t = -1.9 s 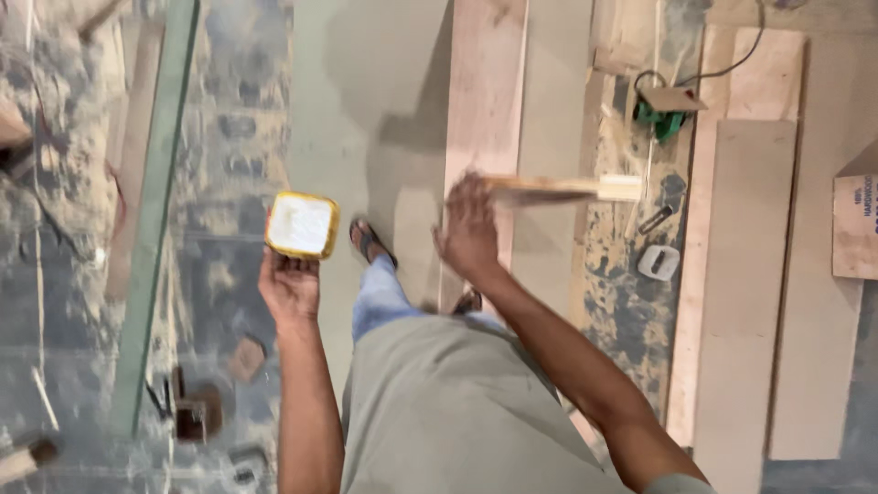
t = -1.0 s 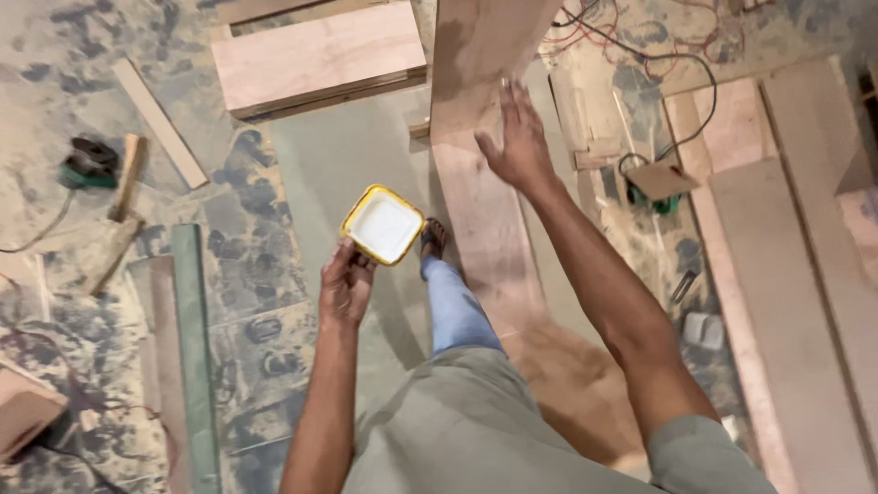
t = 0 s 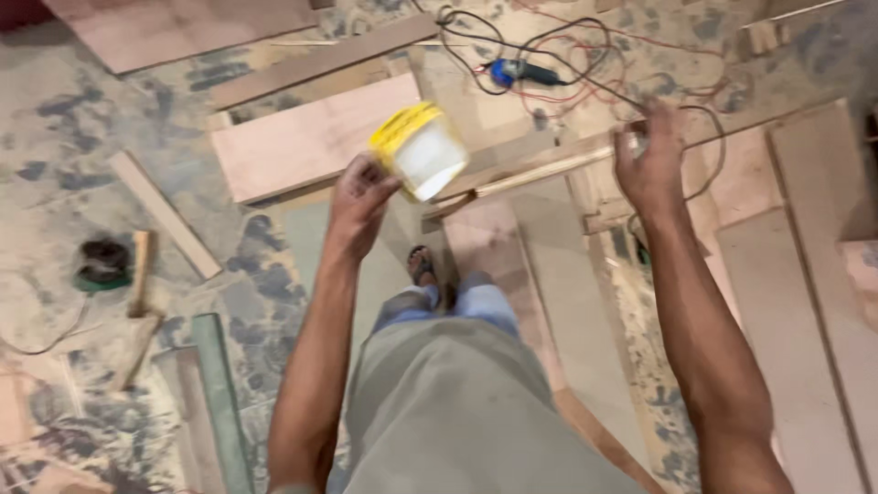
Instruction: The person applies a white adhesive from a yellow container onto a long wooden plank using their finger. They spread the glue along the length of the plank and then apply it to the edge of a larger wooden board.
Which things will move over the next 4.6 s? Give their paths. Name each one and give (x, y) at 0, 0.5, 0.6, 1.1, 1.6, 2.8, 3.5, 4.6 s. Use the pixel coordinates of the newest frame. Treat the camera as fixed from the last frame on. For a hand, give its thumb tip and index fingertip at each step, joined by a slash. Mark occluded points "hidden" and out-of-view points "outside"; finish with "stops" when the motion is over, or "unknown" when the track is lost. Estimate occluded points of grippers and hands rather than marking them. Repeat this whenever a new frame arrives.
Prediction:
yellow glue container: (418, 151) outside outside outside (492, 140) (524, 151) (520, 153) (502, 157)
left hand: (396, 182)/(390, 159) (477, 51)/(472, 21) (491, 37)/(488, 1) (520, 37)/(503, 23) (461, 174)/(463, 169) (489, 181)/(492, 177) (484, 184)/(484, 181) (452, 180)/(464, 177)
right hand: (626, 135)/(649, 108) (477, 101)/(499, 26) (480, 85)/(498, 6) (610, 119)/(584, 43) (595, 194)/(618, 137) (585, 208)/(578, 153) (616, 183)/(615, 134) (563, 218)/(566, 162)

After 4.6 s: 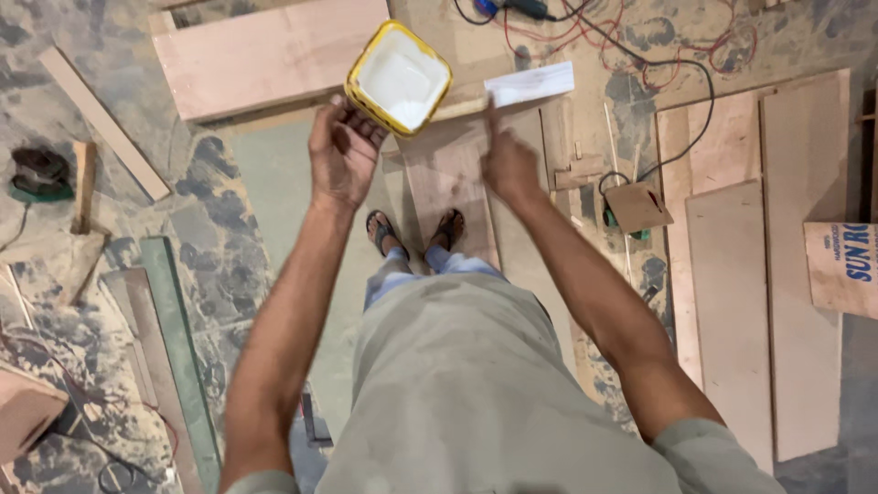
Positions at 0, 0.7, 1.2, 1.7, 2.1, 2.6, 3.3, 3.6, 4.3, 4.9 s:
yellow glue container: (398, 78) (352, 84) (351, 85) (343, 92) (345, 95) (348, 99) (379, 100) (369, 103) (348, 94) (353, 74)
left hand: (335, 99)/(355, 99) (297, 116)/(317, 111) (294, 117)/(317, 113) (289, 122)/(311, 117) (292, 127)/(312, 119) (296, 133)/(316, 124) (329, 133)/(346, 124) (320, 138)/(338, 126) (295, 124)/(309, 121) (337, 123)/(322, 105)
right hand: (492, 162)/(496, 98) (462, 142)/(480, 73) (467, 154)/(480, 86) (455, 165)/(448, 104) (456, 150)/(465, 85) (471, 149)/(483, 88) (484, 150)/(476, 102) (542, 116)/(548, 75) (575, 128)/(602, 80) (389, 164)/(357, 103)

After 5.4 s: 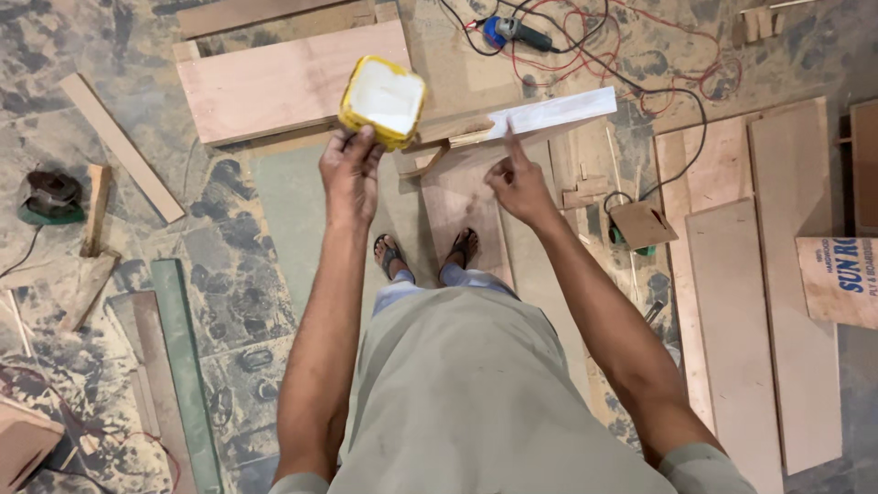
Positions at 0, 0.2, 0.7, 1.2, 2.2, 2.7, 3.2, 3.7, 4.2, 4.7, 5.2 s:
yellow glue container: (383, 102) (351, 111) (350, 116) (355, 124) (361, 128) (366, 123) (359, 129) (377, 119) (367, 122) (360, 123) (376, 115)
left hand: (365, 129)/(358, 121) (329, 144)/(332, 134) (322, 149)/(329, 140) (315, 156)/(331, 144) (319, 155)/(336, 143) (322, 152)/(340, 140) (317, 160)/(333, 146) (332, 149)/(348, 135) (325, 151)/(342, 136) (318, 155)/(335, 141) (330, 145)/(347, 130)
right hand: (493, 170)/(508, 114) (488, 176)/(504, 117) (466, 166)/(478, 102) (480, 178)/(492, 114) (473, 182)/(462, 125) (474, 189)/(454, 137) (469, 169)/(481, 107) (495, 179)/(508, 120) (468, 187)/(454, 128) (475, 184)/(470, 124) (455, 193)/(457, 134)

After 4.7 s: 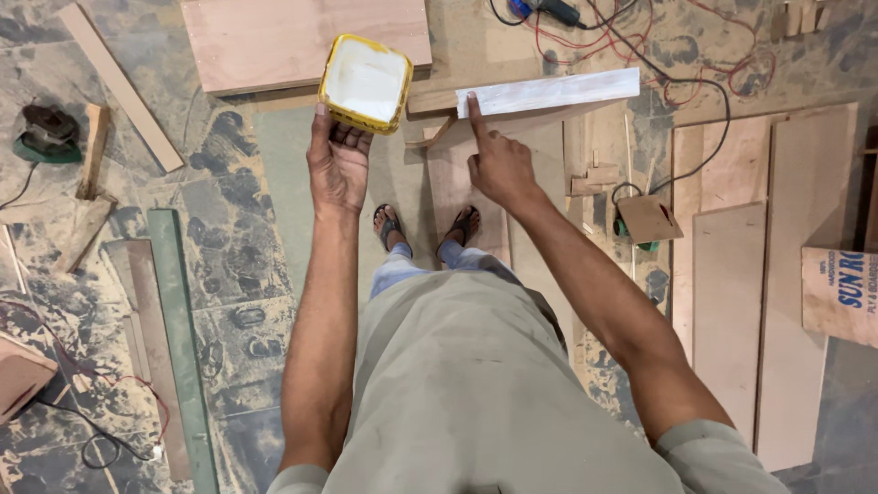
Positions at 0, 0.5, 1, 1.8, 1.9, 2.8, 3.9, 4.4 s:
yellow glue container: (365, 84) (383, 77) (381, 81) (386, 91) (389, 90) (439, 59) (716, 181) (750, 453)
left hand: (317, 114)/(338, 101) (331, 104)/(351, 91) (334, 113)/(352, 98) (339, 120)/(356, 109) (343, 118)/(359, 107) (390, 87)/(404, 75) (652, 182)/(674, 164) (706, 426)/(728, 418)
right hand: (481, 162)/(482, 96) (460, 169)/(467, 106) (469, 164)/(476, 99) (500, 165)/(498, 105) (554, 158)/(568, 101) (502, 138)/(513, 98) (588, 228)/(674, 217) (643, 434)/(710, 466)

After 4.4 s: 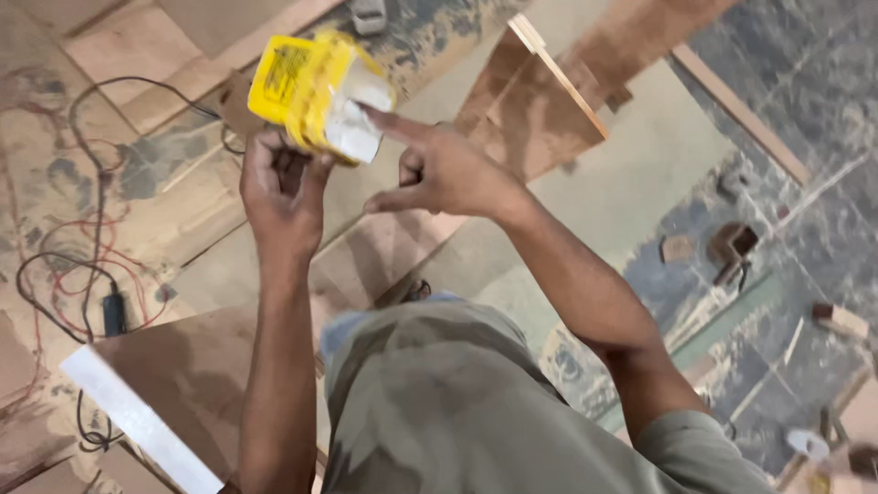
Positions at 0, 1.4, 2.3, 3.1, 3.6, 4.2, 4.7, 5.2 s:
yellow glue container: (322, 96) outside outside outside outside outside outside outside
left hand: (328, 152)/(304, 140) outside outside outside outside outside outside outside
right hand: (378, 208)/(369, 108) (476, 66)/(515, 47) (493, 54)/(540, 34) (500, 47)/(548, 24) (494, 58)/(534, 35) (550, 137)/(608, 130) (536, 131)/(580, 103) (557, 142)/(593, 115)

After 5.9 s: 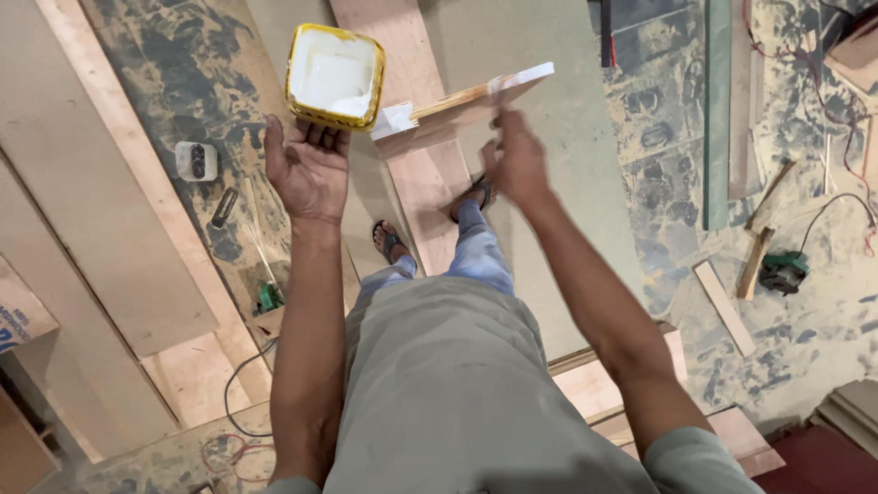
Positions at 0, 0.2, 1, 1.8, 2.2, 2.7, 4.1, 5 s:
yellow glue container: (335, 77) (314, 89) (291, 89) (290, 85) (291, 90) (274, 108) (329, 84) (343, 79)
left hand: (267, 122)/(312, 102) (250, 135)/(291, 117) (226, 141)/(269, 121) (229, 133)/(270, 117) (227, 139)/(270, 118) (258, 155)/(251, 135) (287, 128)/(302, 112) (297, 119)/(315, 102)
right hand: (497, 143)/(507, 91) (419, 181)/(401, 123) (432, 169)/(433, 106) (425, 172)/(417, 109) (428, 179)/(421, 118) (382, 181)/(365, 123) (482, 139)/(519, 82) (505, 132)/(531, 67)

